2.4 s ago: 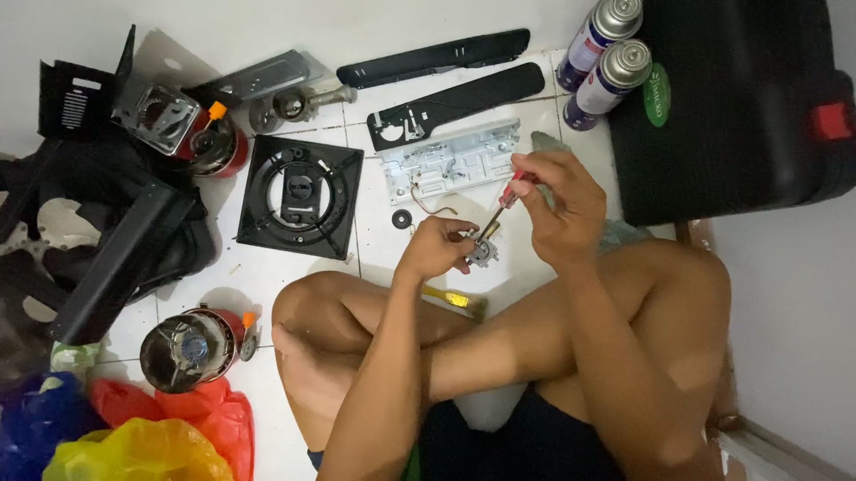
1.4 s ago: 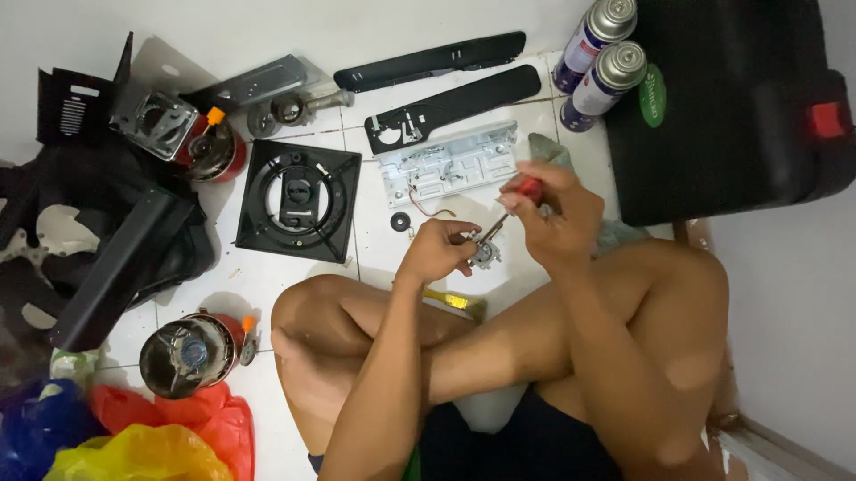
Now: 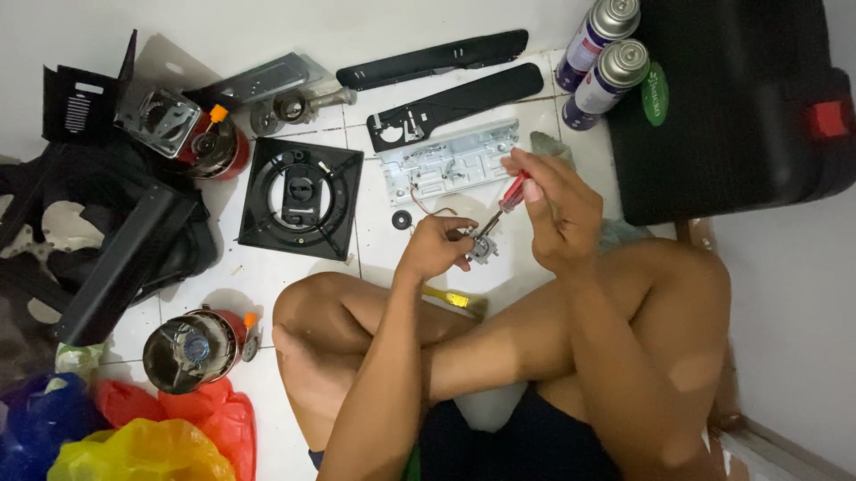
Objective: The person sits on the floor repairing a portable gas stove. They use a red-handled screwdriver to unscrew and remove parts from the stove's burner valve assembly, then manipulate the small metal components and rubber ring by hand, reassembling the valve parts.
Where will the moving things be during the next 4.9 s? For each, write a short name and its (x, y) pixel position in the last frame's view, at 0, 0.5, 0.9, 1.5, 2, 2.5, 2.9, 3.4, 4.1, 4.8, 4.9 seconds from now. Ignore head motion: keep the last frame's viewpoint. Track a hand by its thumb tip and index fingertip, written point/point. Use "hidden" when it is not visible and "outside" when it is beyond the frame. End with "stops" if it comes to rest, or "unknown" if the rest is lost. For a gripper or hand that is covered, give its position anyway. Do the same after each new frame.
red-handled screwdriver: (504, 206) (507, 209) (493, 204) (482, 212) (482, 205) (480, 210) (467, 209) (481, 205) (544, 194) (502, 214) (501, 213)
metal gas valve with brass stem: (480, 247) (478, 243) (466, 230) (462, 233) (463, 226) (461, 222) (457, 216) (456, 215) (388, 196) (390, 205) (394, 207)
left hand: (467, 248)/(474, 229) (464, 246)/(471, 226) (454, 238)/(461, 216) (453, 236)/(457, 216) (451, 232)/(455, 210) (447, 227)/(450, 205) (444, 224)/(444, 202) (445, 222)/(445, 200) (378, 208)/(373, 191) (382, 218)/(381, 201) (385, 218)/(384, 199)
right hand: (532, 183)/(510, 154) (520, 189)/(506, 163) (481, 202)/(496, 174) (472, 208)/(488, 187) (486, 203)/(486, 184) (487, 207)/(480, 187) (471, 204)/(474, 185) (477, 204)/(488, 186) (617, 168)/(603, 183) (534, 188)/(532, 192) (532, 186)/(530, 189)

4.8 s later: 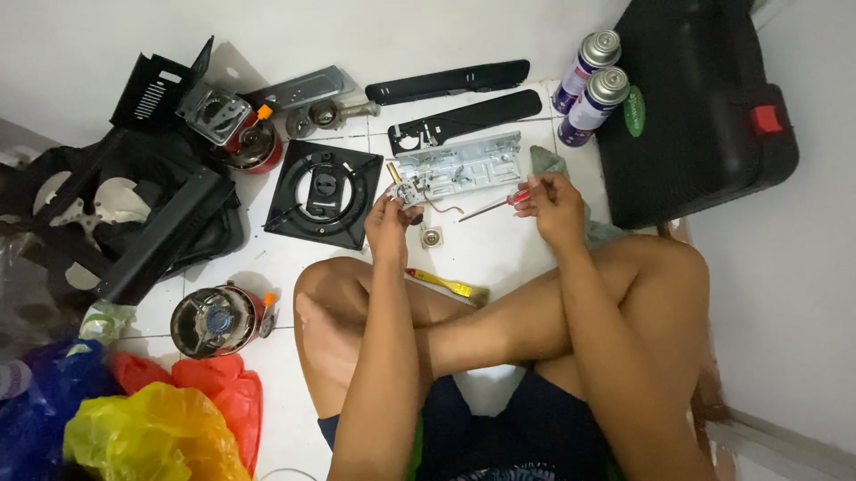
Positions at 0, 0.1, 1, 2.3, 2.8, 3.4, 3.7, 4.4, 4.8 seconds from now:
red-handled screwdriver: (506, 202) (504, 201) (516, 183) (512, 183) (509, 183) (510, 182) (525, 181) (509, 185) (512, 182)
metal gas valve with brass stem: (405, 192) (409, 193) (443, 227) (452, 225) (451, 223) (446, 221) (452, 229) (444, 216) (447, 213)
left hand: (398, 203)/(397, 190) (400, 202)/(400, 187) (434, 208)/(441, 215) (431, 189)/(455, 211) (428, 187)/(454, 207) (428, 185)/(456, 210) (442, 192)/(461, 219) (423, 180)/(452, 204) (407, 178)/(453, 199)
right hand: (534, 177)/(532, 183) (532, 177)/(530, 181) (582, 158)/(566, 164) (577, 160)/(560, 164) (568, 163)/(555, 165) (567, 169)/(555, 165) (570, 166)/(574, 157) (530, 183)/(551, 174) (540, 180)/(557, 171)

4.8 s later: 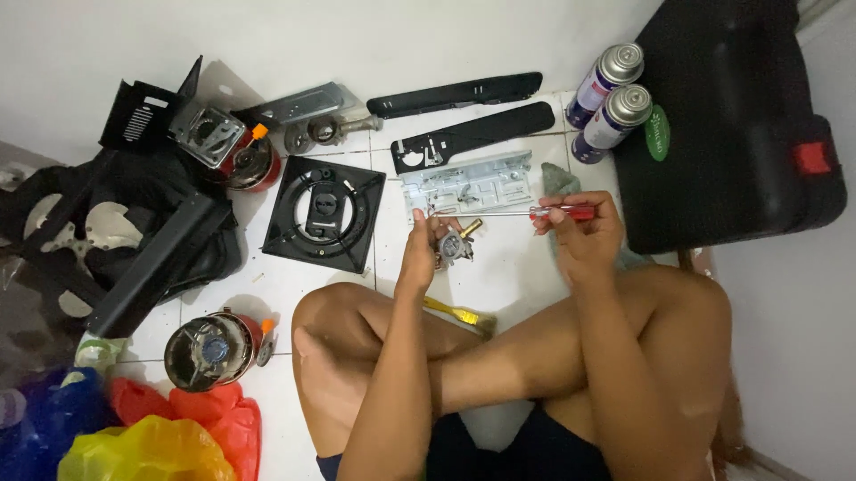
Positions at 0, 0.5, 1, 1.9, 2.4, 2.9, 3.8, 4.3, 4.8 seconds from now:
red-handled screwdriver: (524, 212) (550, 200) (546, 203) (547, 202) (545, 206) (543, 214) (512, 232) (502, 234) (465, 218)
metal gas valve with brass stem: (455, 243) (446, 212) (440, 206) (443, 213) (440, 216) (436, 215) (436, 208) (436, 205) (435, 216)
left hand: (413, 208)/(461, 227) (429, 212)/(431, 206) (423, 210)/(421, 202) (434, 213)/(434, 196) (429, 218)/(438, 213) (438, 229)/(433, 242) (437, 223)/(436, 238) stops
right hand: (554, 211)/(572, 201) (597, 193)/(605, 190) (598, 192)/(600, 191) (596, 188)/(591, 189) (593, 189)/(593, 191) (585, 205)/(598, 202) (522, 238)/(546, 230) (505, 247)/(527, 237) (468, 224)/(466, 204)

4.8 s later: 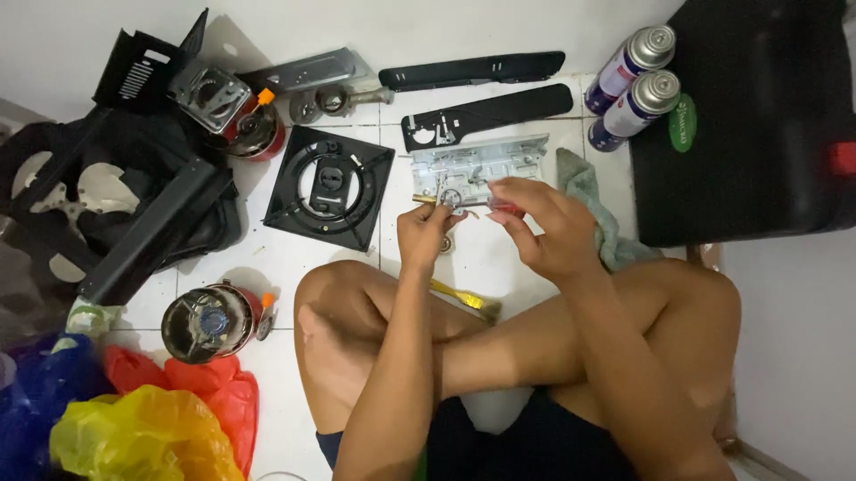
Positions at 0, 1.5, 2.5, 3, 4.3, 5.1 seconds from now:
red-handled screwdriver: (490, 204) (501, 205) (502, 205) (496, 211) (505, 210) (505, 215)
metal gas valve with brass stem: (449, 199) (480, 235) (478, 234) (473, 235) (484, 237) (484, 236)
left hand: (449, 209)/(453, 222) (472, 237)/(478, 245) (470, 238)/(477, 246) (466, 239)/(473, 233) stops
right hand: (492, 210)/(492, 189) (520, 192)/(511, 169) (513, 194)/(514, 177) (507, 212)/(501, 192) (520, 204)/(512, 178) (505, 217)/(524, 193)

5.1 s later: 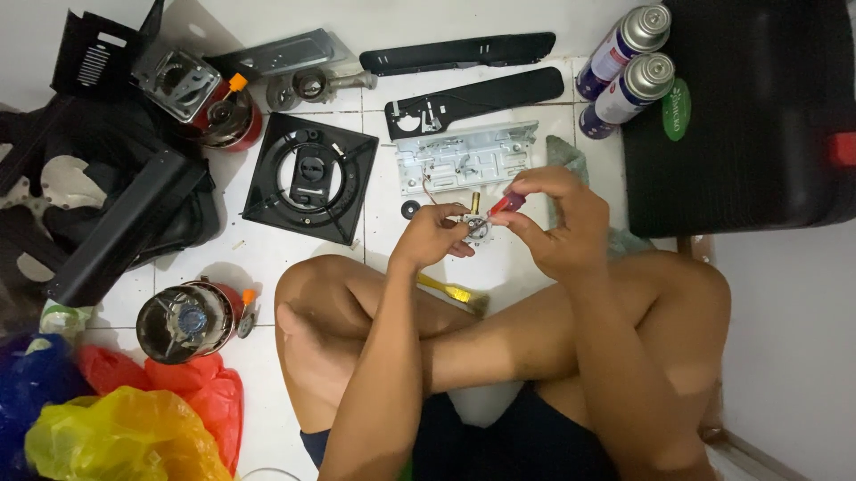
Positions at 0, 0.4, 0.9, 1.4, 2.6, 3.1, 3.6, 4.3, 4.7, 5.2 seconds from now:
red-handled screwdriver: (498, 210) (503, 209) (494, 214) (509, 208) (505, 208) (495, 206) (504, 201) (494, 159) (467, 181) (492, 190)
metal gas valve with brass stem: (476, 226) (476, 225) (475, 225) (476, 223) (474, 220) (472, 219) (480, 235) (486, 243) (486, 235) (460, 190)
left hand: (463, 233)/(468, 217) (463, 232)/(467, 217) (463, 230)/(465, 216) (467, 229)/(464, 216) (466, 225)/(464, 211) (462, 223)/(462, 210) (468, 229)/(474, 221) (463, 236)/(481, 236) (468, 232)/(476, 232) (455, 203)/(450, 191)
right hand: (497, 212)/(517, 186) (493, 202)/(521, 187) (502, 215)/(487, 197) (486, 205)/(517, 191) (487, 206)/(493, 187) (508, 208)/(500, 186) (515, 193)/(508, 165) (503, 134)/(488, 91) (461, 175)/(454, 141) (507, 194)/(505, 154)

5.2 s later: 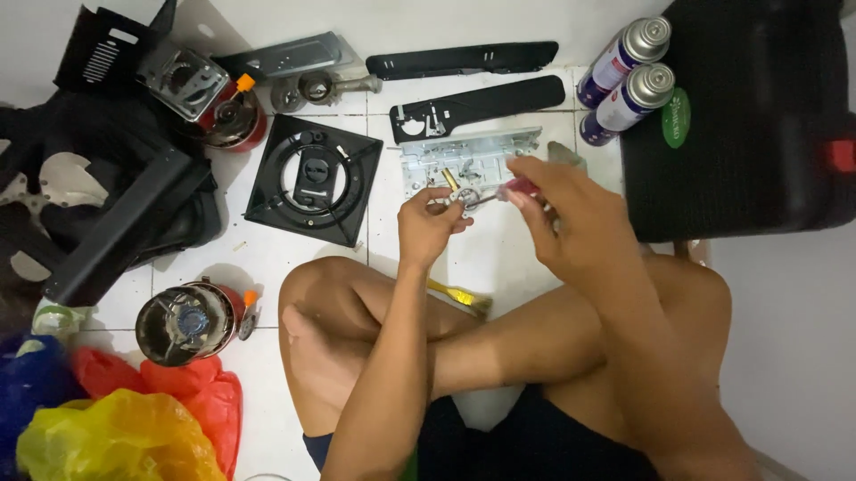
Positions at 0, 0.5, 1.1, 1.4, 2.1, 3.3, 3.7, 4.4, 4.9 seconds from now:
red-handled screwdriver: (502, 194) (510, 220) (514, 228) (538, 220) (538, 269) (570, 216) (589, 228) stops
metal gas valve with brass stem: (463, 196) (439, 177) (436, 189) (437, 184) (475, 203) (468, 199) stops
left hand: (458, 208)/(452, 197) (435, 195)/(428, 174) (421, 191)/(425, 170) (420, 187)/(427, 174) (465, 207)/(462, 192) (460, 215)/(460, 188) (463, 221)/(465, 201) (462, 220)/(459, 230) (464, 215)/(461, 225)
right hand: (516, 198)/(515, 160) (532, 244)/(530, 225) (540, 243)/(544, 227) (590, 212)/(590, 202) (526, 217)/(530, 205) (642, 214)/(616, 192) (673, 238)/(664, 214) (678, 249)/(669, 221) (672, 260)/(664, 227)

